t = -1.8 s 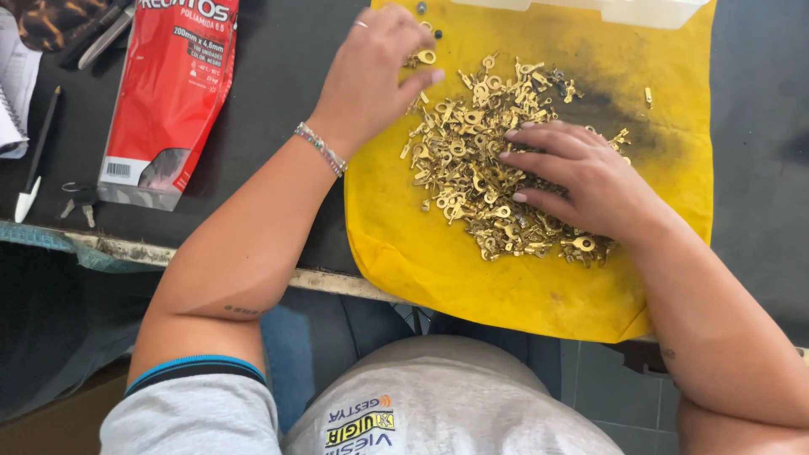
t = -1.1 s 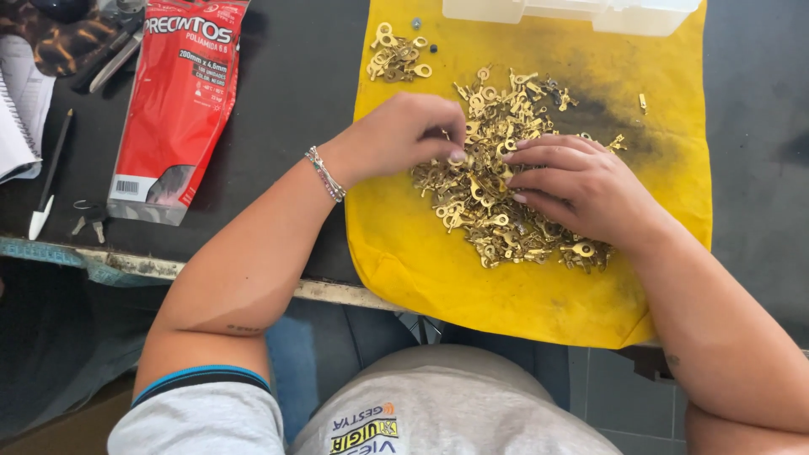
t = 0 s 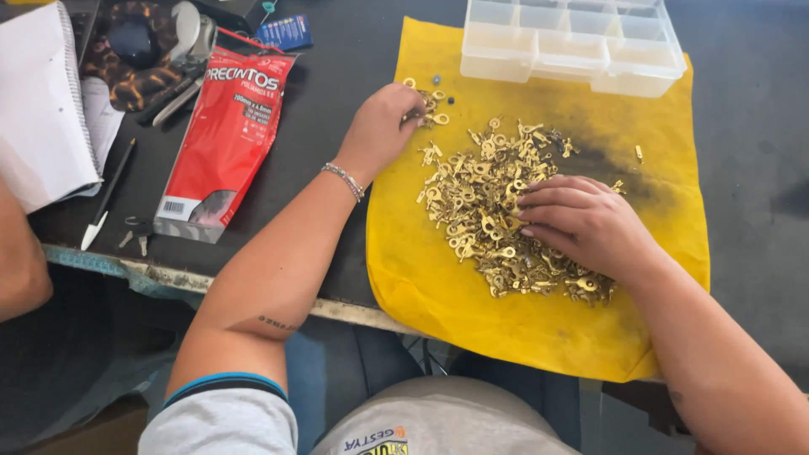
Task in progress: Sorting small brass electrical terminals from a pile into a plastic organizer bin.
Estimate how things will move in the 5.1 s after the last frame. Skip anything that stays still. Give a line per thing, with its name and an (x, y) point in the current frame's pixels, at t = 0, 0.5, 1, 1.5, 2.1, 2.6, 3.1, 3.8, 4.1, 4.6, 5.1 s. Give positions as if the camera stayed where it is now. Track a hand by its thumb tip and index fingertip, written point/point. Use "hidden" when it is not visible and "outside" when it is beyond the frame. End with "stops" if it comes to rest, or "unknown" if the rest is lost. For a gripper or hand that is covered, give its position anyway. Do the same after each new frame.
left hand: (416, 119)/(421, 118) (419, 120)/(424, 117) (420, 118)/(426, 118) (499, 182)/(498, 164) (427, 116)/(414, 124) (424, 121)/(439, 111) (480, 177)/(488, 156) (479, 151)/(483, 151) (476, 147)/(477, 147) (406, 104)/(416, 85) (452, 156)/(447, 143)
right hand: (524, 233)/(518, 218) (538, 216)/(531, 208) (540, 206)/(541, 198) (551, 196)/(556, 183) (607, 162)/(612, 139) (629, 182)/(632, 171) (532, 241)/(531, 191) (537, 239)/(535, 197) (537, 240)/(534, 195) stops

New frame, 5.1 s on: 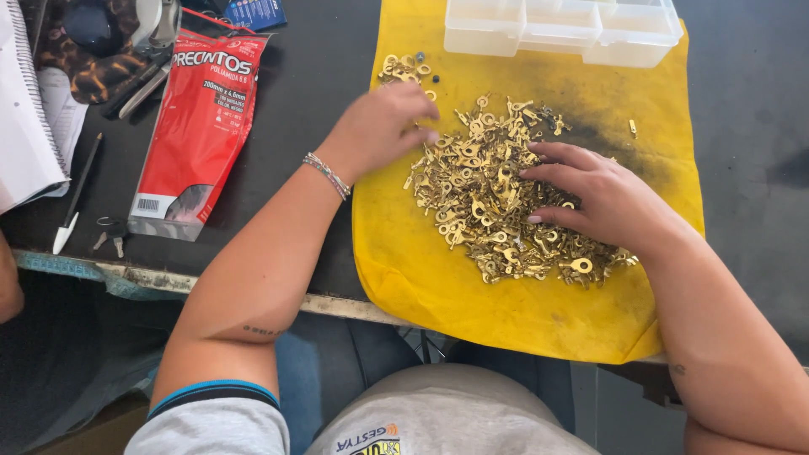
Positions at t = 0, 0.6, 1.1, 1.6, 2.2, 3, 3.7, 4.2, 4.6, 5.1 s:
large brass ring terminal: hidden hidden hidden hidden hidden (516, 173) (580, 128) (658, 107) stops
brass ring terminal: hidden hidden hidden hidden hidden (511, 173) (504, 165) (500, 166) (512, 202) (513, 197)
left hand: (438, 137)/(433, 124) (445, 176)/(443, 153) (455, 148)/(474, 142) (468, 153)/(478, 138) (465, 142)/(469, 138) (512, 189)/(524, 157) (508, 182)/(515, 159) (505, 180)/(509, 162) (519, 217)/(520, 202) (513, 203)/(514, 195)
right hand: (535, 220)/(521, 178) (531, 220)/(519, 175) (531, 222)/(519, 176) (531, 222)/(518, 176) (530, 221)/(518, 175) (525, 185)/(529, 174) (591, 133)/(586, 138) (662, 110)/(683, 94) (558, 178)/(552, 162) (521, 215)/(525, 198)

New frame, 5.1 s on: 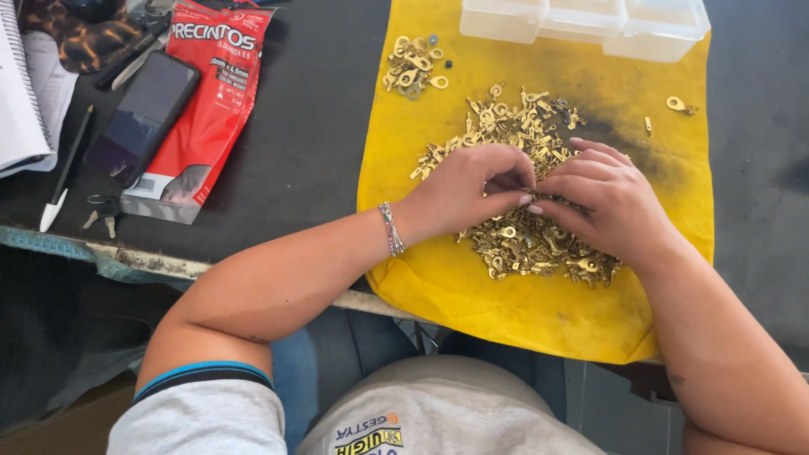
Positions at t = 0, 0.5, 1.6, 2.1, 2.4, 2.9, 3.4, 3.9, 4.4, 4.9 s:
bunch of brass ring terminals: (412, 66) (412, 66) (412, 66) (406, 62) (407, 64) (414, 70) (413, 68) (425, 74) (438, 61) (443, 61)
left hand: (528, 199)/(530, 191) (523, 185)/(527, 167) (426, 85)/(420, 60) (393, 42)/(394, 30) (399, 48)/(393, 25) (396, 35)/(415, 36) (393, 107)/(385, 50) (400, 82)/(425, 37) (449, 75)/(438, 52) (448, 71)/(446, 47)

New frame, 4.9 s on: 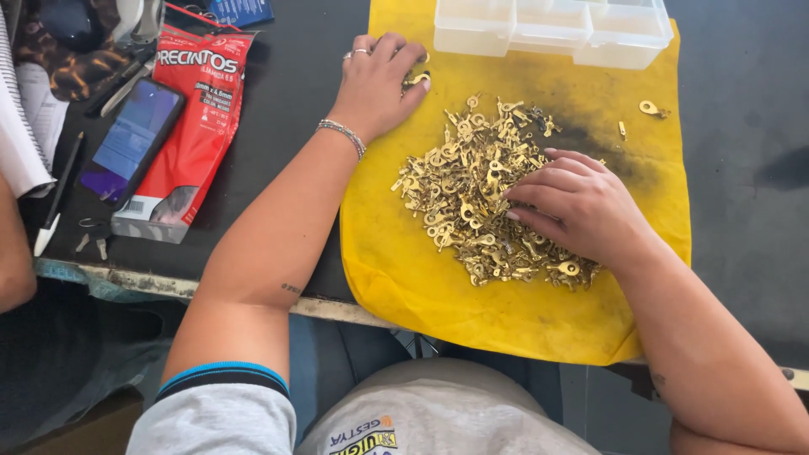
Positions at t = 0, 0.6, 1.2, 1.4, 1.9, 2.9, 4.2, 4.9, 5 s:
bunch of brass ring terminals: (415, 73) (405, 81) (413, 78) (414, 77) (382, 51) (476, 185) (445, 151) (494, 218) (492, 216)
brass ring terminal: hidden hidden hidden hidden hidden (507, 180) (669, 158) stops
left hand: (423, 82)/(420, 59) (404, 80)/(402, 75) (434, 85)/(410, 71) (420, 77)/(409, 73) (395, 41)/(394, 58) (500, 136)/(502, 147) (461, 109)/(462, 132) (523, 199)/(518, 215) (521, 184)/(519, 209)
right hand: (509, 213)/(507, 197) (509, 214)/(508, 197) (509, 215)/(508, 196) (509, 214)/(508, 195) (513, 210)/(513, 194) (516, 187)/(517, 172) (685, 149)/(686, 149) (534, 187)/(529, 171) (535, 190)/(538, 175)

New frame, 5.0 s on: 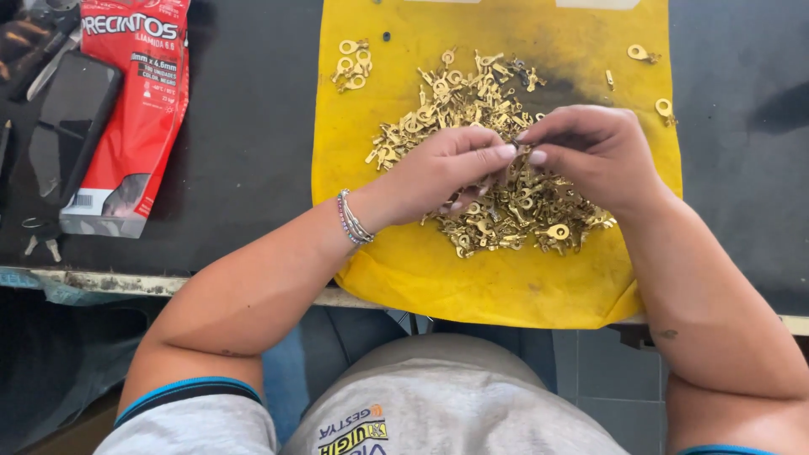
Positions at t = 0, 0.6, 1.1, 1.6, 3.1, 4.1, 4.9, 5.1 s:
bunch of brass ring terminals: (478, 187) (452, 155) (448, 160) (447, 162) (452, 148) (488, 163) (470, 160) (472, 159)
brass ring terminal: (521, 147) hidden hidden (660, 108) (659, 108) (659, 108) (659, 108) hidden
brass ring terminal: hidden hidden hidden hidden hidden (507, 138) (680, 92) (657, 109)
left hand: (507, 150)/(507, 178) (486, 115)/(478, 145) (483, 117)/(473, 144) (486, 116)/(475, 145) (451, 91)/(466, 124) (492, 130)/(501, 139) (479, 127)/(493, 134) (481, 126)/(493, 133)
right hand: (523, 155)/(525, 138) (649, 93)/(664, 83) (645, 46)/(655, 41) (678, 94)/(681, 84) (458, 196)/(470, 178) (522, 140)/(517, 139) (684, 70)/(709, 55) (652, 101)/(682, 110)

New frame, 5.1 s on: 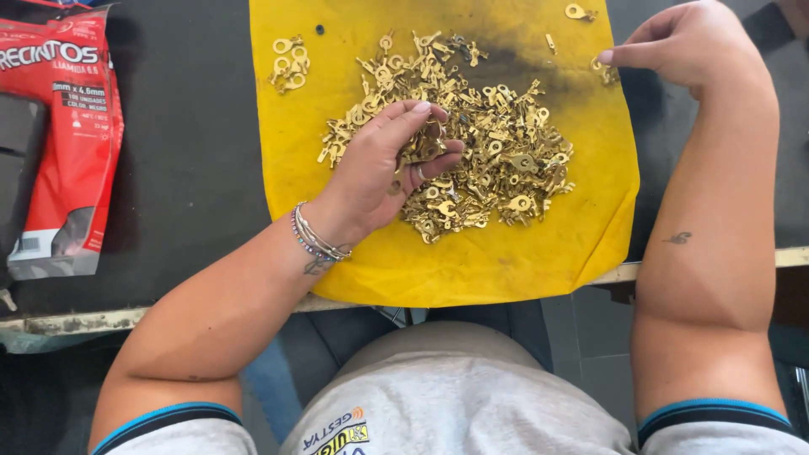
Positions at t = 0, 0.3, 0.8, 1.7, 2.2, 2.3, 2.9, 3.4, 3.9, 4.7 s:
bunch of brass ring terminals: (422, 144) (411, 145) (409, 141) (401, 132) (404, 137) (408, 138) (413, 135) (418, 143) (418, 141) (423, 147)
large brass ring terminal: hidden hidden hidden hidden hidden hidden (419, 113) (460, 105) (557, 20) (569, 15)
left hand: (425, 110)/(440, 115) (420, 100)/(439, 115) (407, 93)/(427, 103) (395, 86)/(414, 98) (400, 92)/(416, 103) (402, 94)/(420, 104) (402, 90)/(435, 88) (413, 93)/(449, 91) (408, 90)/(451, 92) (404, 87)/(457, 92)
right hand: (600, 60)/(631, 65) (536, 69)/(526, 54) (446, 155)/(446, 150) (495, 123)/(484, 97) outside unknown

